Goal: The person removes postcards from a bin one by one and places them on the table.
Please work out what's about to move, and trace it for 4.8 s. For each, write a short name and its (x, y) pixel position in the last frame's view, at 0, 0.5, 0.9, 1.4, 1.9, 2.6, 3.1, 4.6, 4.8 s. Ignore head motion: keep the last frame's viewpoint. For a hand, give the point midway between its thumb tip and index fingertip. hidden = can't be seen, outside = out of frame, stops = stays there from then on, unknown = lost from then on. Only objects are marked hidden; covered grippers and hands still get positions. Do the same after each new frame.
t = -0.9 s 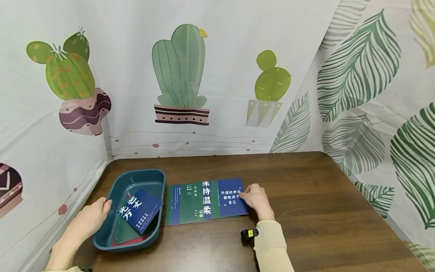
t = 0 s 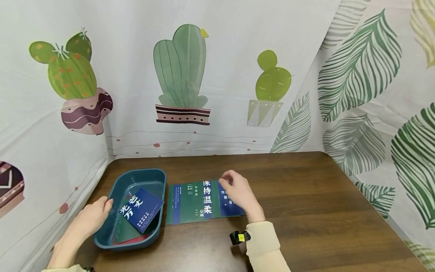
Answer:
blue postcard with four large characters (光芒万丈): (141, 210) (141, 210) (140, 210) (136, 209) (138, 207) (179, 188) (215, 189) (239, 195) (239, 196)
right hand: (216, 179) (168, 183) (139, 190) (136, 198) (140, 200) (184, 186) (219, 187) (243, 195) (243, 195)

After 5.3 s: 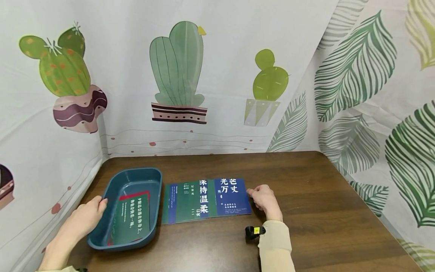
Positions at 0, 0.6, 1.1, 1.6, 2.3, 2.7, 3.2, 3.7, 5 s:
green postcard with vertical white text: (132, 219) (132, 219) (132, 219) (132, 219) (132, 219) (129, 224) (127, 222) (125, 220) (199, 181)
right hand: (245, 193) (235, 183) (212, 188) (192, 197) (139, 205) (130, 206) (124, 211) (129, 196) (200, 170)

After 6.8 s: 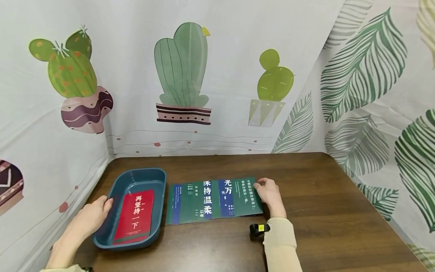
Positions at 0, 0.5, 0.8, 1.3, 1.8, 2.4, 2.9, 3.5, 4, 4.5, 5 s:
red postcard with one column of characters (再坚持一下): (135, 215) (135, 215) (135, 215) (135, 215) (135, 215) (135, 215) (128, 219) (128, 217) (126, 218) (126, 217) (124, 211)
right hand: (251, 182) (252, 182) (256, 180) (237, 170) (179, 185) (130, 216) (131, 217) (128, 215) (130, 214) (132, 212) (133, 202)

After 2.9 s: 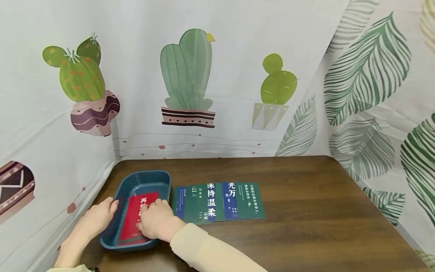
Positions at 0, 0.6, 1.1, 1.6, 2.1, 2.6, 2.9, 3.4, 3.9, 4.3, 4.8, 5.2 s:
red postcard with one column of characters (再坚持一下): (135, 218) (135, 216) (134, 217) (134, 216) (134, 210) (139, 208) (148, 202) (167, 190) (178, 200) (207, 191) (248, 184) (260, 193)
green postcard with three rows of white text: hidden hidden hidden hidden (139, 236) (140, 228) (140, 221) (144, 217) stops
right hand: (136, 218) (133, 216) (135, 216) (137, 213) (138, 203) (141, 201) (150, 195) (170, 184) (182, 191) (212, 184) (252, 182) (263, 191)

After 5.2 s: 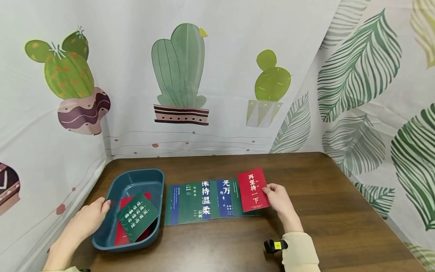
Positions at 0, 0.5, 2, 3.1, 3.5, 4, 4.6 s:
right hand: (257, 188) (255, 193) (261, 191) (199, 175) (167, 184) (139, 198) (131, 203)

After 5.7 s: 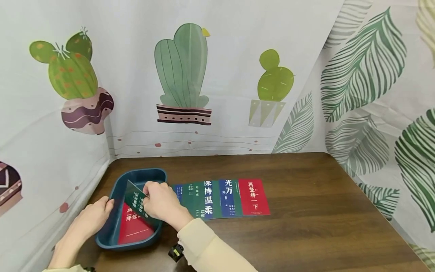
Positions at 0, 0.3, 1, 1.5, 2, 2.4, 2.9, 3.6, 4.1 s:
green postcard with three rows of white text: (138, 204) (143, 201) (167, 192) (191, 186) (221, 182) (240, 183) (259, 191) (260, 195) (260, 196)
right hand: (141, 197) (145, 193) (173, 188) (196, 184) (226, 180) (244, 181) (262, 187) (265, 192) (264, 194)

